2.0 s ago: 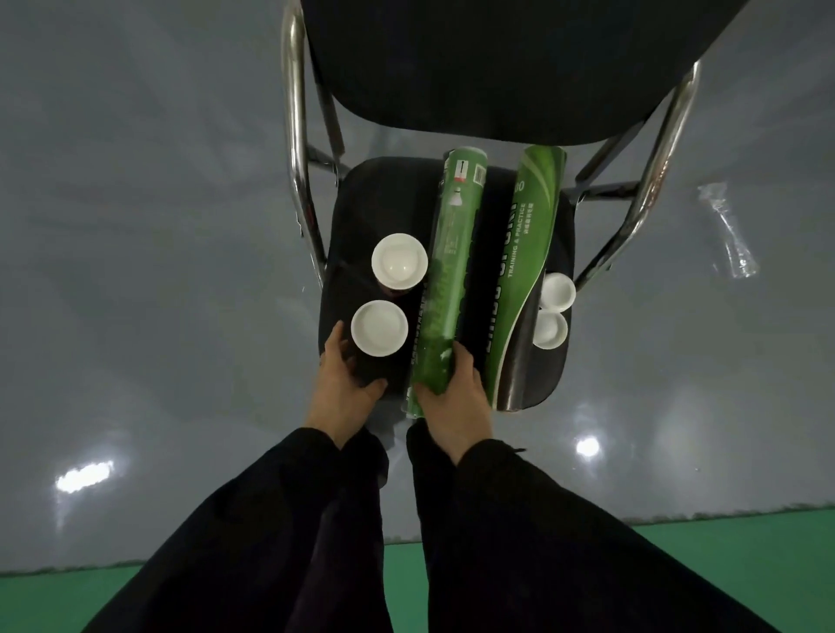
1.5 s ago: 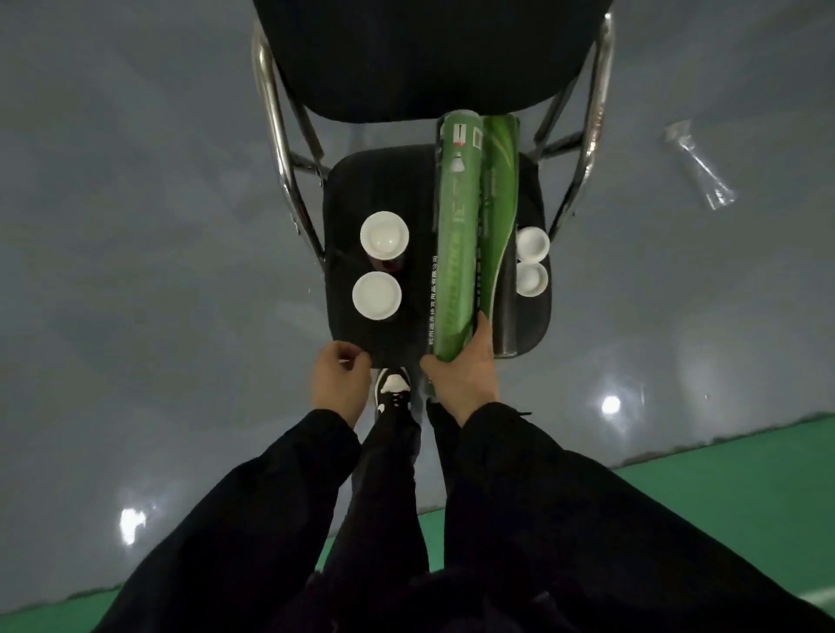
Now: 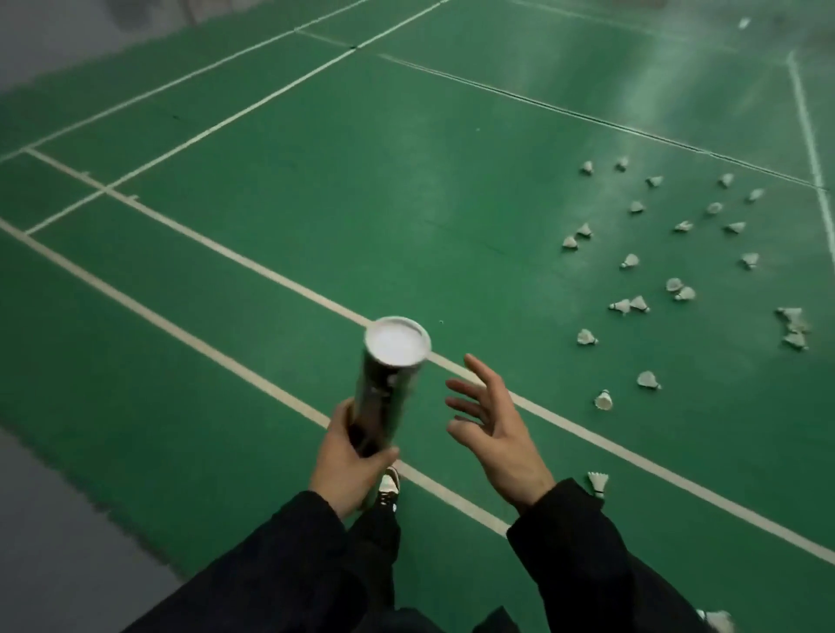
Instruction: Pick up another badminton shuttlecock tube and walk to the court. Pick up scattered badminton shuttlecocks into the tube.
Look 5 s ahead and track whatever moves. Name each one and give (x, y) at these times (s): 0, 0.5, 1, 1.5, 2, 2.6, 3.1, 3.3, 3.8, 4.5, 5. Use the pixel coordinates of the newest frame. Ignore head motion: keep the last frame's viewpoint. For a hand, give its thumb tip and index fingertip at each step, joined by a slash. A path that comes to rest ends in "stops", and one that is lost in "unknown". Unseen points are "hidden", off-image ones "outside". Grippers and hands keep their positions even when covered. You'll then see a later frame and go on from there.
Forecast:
green and black shuttlecock tube: (384, 389) (497, 230) (644, 140) (643, 85) (692, 45) (737, 34) (800, 34) (798, 57) (764, 118) (752, 124) (754, 130)
white feather shuttlecock: (755, 196) (755, 196) (755, 196) (755, 196) (755, 196) (755, 196) (755, 196) (755, 196) (754, 194) (708, 197) (737, 199)
left hand: (396, 455)/(375, 410) (484, 219)/(496, 252) (613, 154)/(612, 174) (622, 100)/(621, 112) (670, 59)/(670, 67) (726, 43)/(721, 61) (800, 40)/(791, 56) (806, 58)/(797, 70) (763, 125)/(760, 128) (754, 127)/(751, 132) (755, 134)/(753, 138)
right hand: (451, 428)/(459, 363) (542, 234)/(570, 239) (646, 135)/(681, 115) (645, 78)/(668, 65) (692, 38)/(718, 26) (743, 24)/(766, 16) (803, 31)/(826, 31) (806, 71)/(821, 73) (767, 165)/(767, 167) (728, 176)/(725, 175) (749, 171)/(746, 172)

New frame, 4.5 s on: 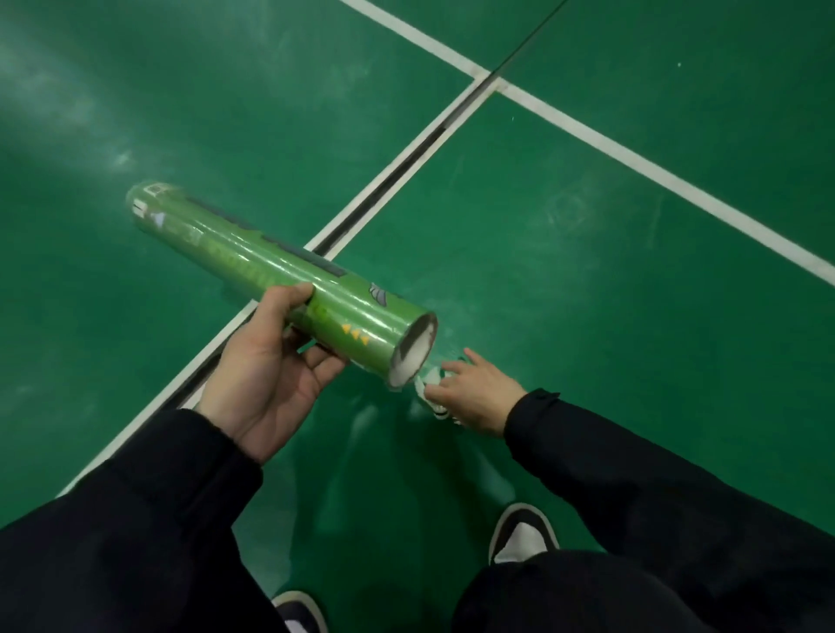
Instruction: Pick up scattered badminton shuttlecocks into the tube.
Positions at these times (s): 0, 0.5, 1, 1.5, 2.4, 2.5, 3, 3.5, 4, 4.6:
green and black shuttlecock tube: (283, 283) (325, 277) (472, 331) (430, 320) (558, 396) (556, 397) (525, 385) (558, 411) outside outside
white feather shuttlecock: (432, 388) (515, 361) hidden hidden hidden hidden hidden hidden hidden hidden
white feather shuttlecock: (459, 398) (459, 398) (459, 398) (591, 414) hidden hidden hidden hidden hidden hidden
white feather shuttlecock: (652, 599) (652, 599) (652, 599) (652, 599) (652, 599) (639, 590) (682, 549) hidden hidden hidden
left hand: (317, 286)/(328, 291) (368, 294)/(375, 302) (500, 332)/(498, 347) (467, 327)/(468, 339) (597, 442)/(587, 445) (593, 439)/(583, 443) (571, 416)/(557, 424) (589, 455)/(577, 457) outside outside
right hand: (455, 394)/(433, 385) (526, 377)/(520, 381) (586, 439)/(586, 402) (593, 427)/(599, 433) (700, 625)/outside (655, 605)/outside (683, 574)/(693, 610) (557, 543)/(560, 529) outside outside

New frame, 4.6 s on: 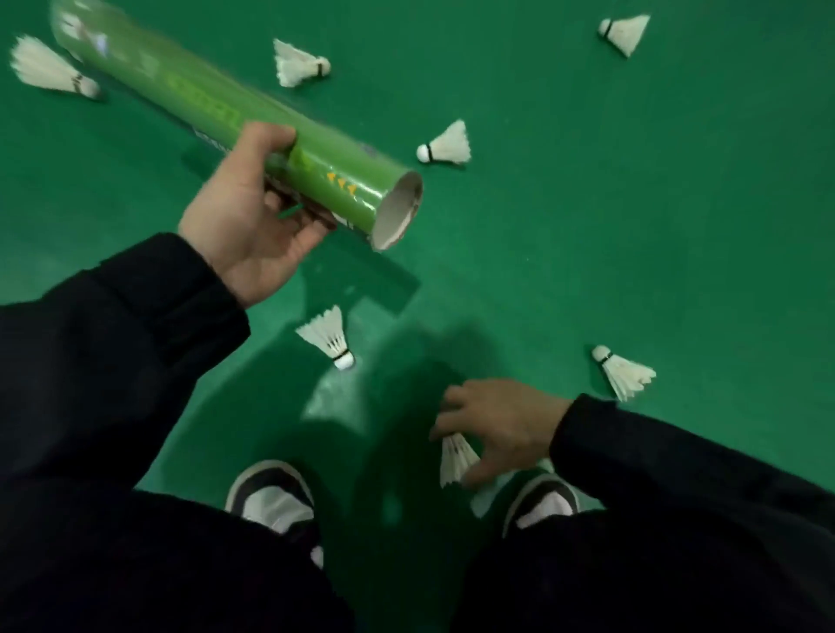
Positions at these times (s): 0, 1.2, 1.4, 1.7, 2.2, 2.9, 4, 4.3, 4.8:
green and black shuttlecock tube: (239, 120) (439, 224) (430, 240) (437, 248) (402, 238) (97, 261) (54, 210) (61, 182) (231, 128)
left hand: (297, 134)/(309, 157) (494, 252)/(500, 265) (477, 264)/(488, 276) (484, 270)/(486, 278) (455, 259)/(462, 269) (201, 255)/(216, 268) (110, 184)/(154, 204) (119, 165)/(155, 196) (285, 117)/(296, 140)
right hand: (459, 469)/(433, 428) (514, 330)/(521, 348) (522, 334)/(519, 327) (615, 384)/(639, 398) (523, 371)/(495, 347) (334, 359)/(292, 304) (216, 236)/(184, 208) (198, 238)/(177, 217) (441, 138)/(442, 132)

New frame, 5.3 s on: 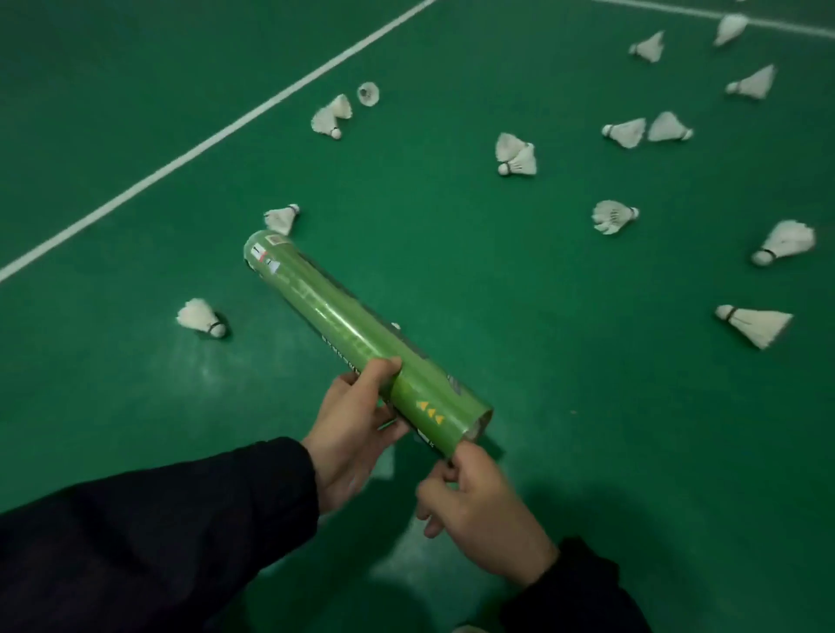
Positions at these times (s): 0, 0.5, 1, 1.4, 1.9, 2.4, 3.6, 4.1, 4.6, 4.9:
green and black shuttlecock tube: (367, 343) (358, 304) (175, 265) (137, 280) (37, 310) (31, 307) outside (96, 290) (204, 156) (280, 165)
white feather shuttlecock: (369, 331) (369, 331) (364, 332) (360, 333) (282, 283) hidden hidden hidden hidden hidden
white feather shuttlecock: (201, 317) (201, 317) (201, 317) (201, 317) hidden hidden (177, 308) (214, 285) hidden hidden
left hand: (400, 359)/(398, 373) (386, 310)/(411, 331) (211, 280)/(235, 291) (154, 276)/(191, 295) (72, 291)/(102, 314) (69, 292)/(96, 292) (31, 342)/(59, 348) (136, 283)/(150, 289) (235, 161)/(253, 178) (206, 121)/(242, 157)
right hand: (417, 487)/(423, 477) (374, 364)/(372, 339) (291, 299)/(296, 312) (360, 339)/(333, 326) (272, 271)/(269, 268) (139, 308)/(119, 304) (169, 298)/(169, 295) (203, 315)/(166, 288) (244, 192)/(245, 195) (344, 183)/(332, 170)

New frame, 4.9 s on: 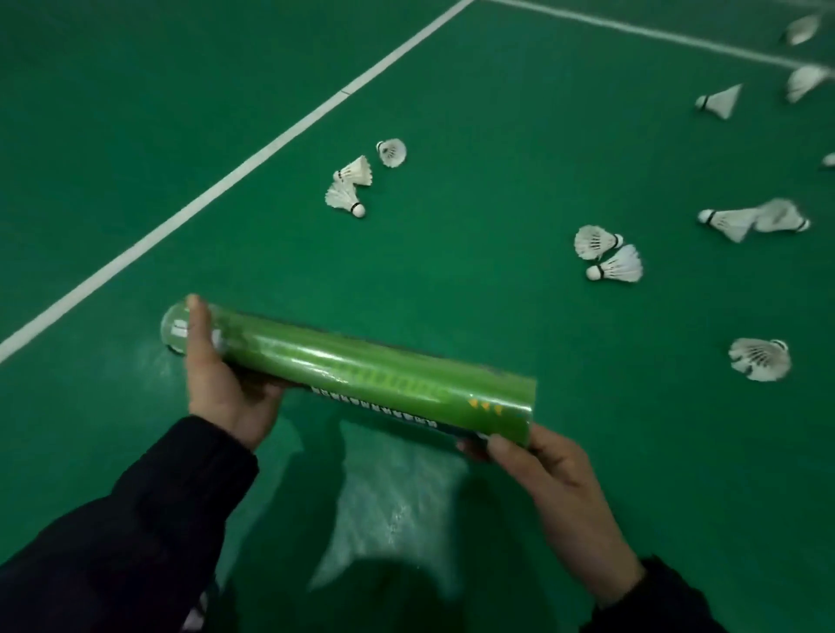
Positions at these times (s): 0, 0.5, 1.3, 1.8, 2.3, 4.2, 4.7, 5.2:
green and black shuttlecock tube: (350, 373) (282, 362) (110, 374) (129, 414) (165, 394) (490, 302) (638, 356) (640, 299)
white feather shuttlecock: (312, 347) (312, 347) (312, 347) (312, 343) (277, 310) hidden hidden hidden
left hand: (213, 292)/(263, 315) (135, 275)/(163, 288) outside/(20, 372) outside (16, 407)/(50, 427) unknown
right hand: (489, 442)/(463, 417) (356, 426)/(378, 394) (216, 372)/(222, 369) (299, 328)/(289, 325) (259, 304)/(265, 309) (699, 360)/(682, 383) outside/(823, 549) (817, 462)/(775, 463)

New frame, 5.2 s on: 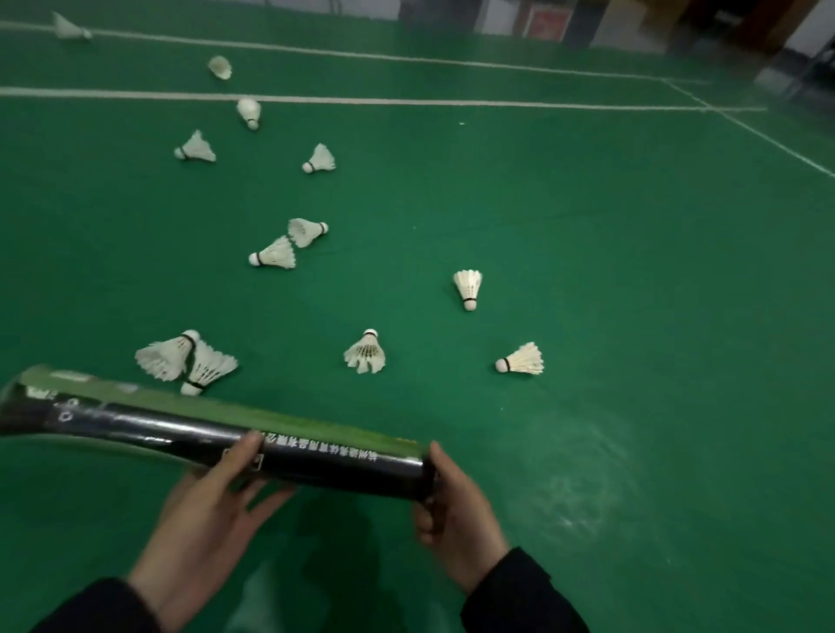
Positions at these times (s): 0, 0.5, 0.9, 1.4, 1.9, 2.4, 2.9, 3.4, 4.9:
green and black shuttlecock tube: (215, 436) (152, 490) (40, 541) outside outside (27, 552) outside hidden outside
white feather shuttlecock: (521, 360) (508, 359) (324, 461) hidden hidden hidden hidden hidden hidden
left hand: (255, 441)/(265, 431) (183, 501)/(201, 479) outside/(45, 520) outside/(20, 540) outside/(46, 535) (35, 545)/(76, 521) outside/(25, 533) unknown
right hand: (426, 446)/(413, 466) (503, 371)/(534, 362) (324, 488)/(310, 475) (239, 578)/(203, 551) (233, 543)/(223, 545) (277, 501)/(278, 506) (236, 493)/(230, 497) unknown

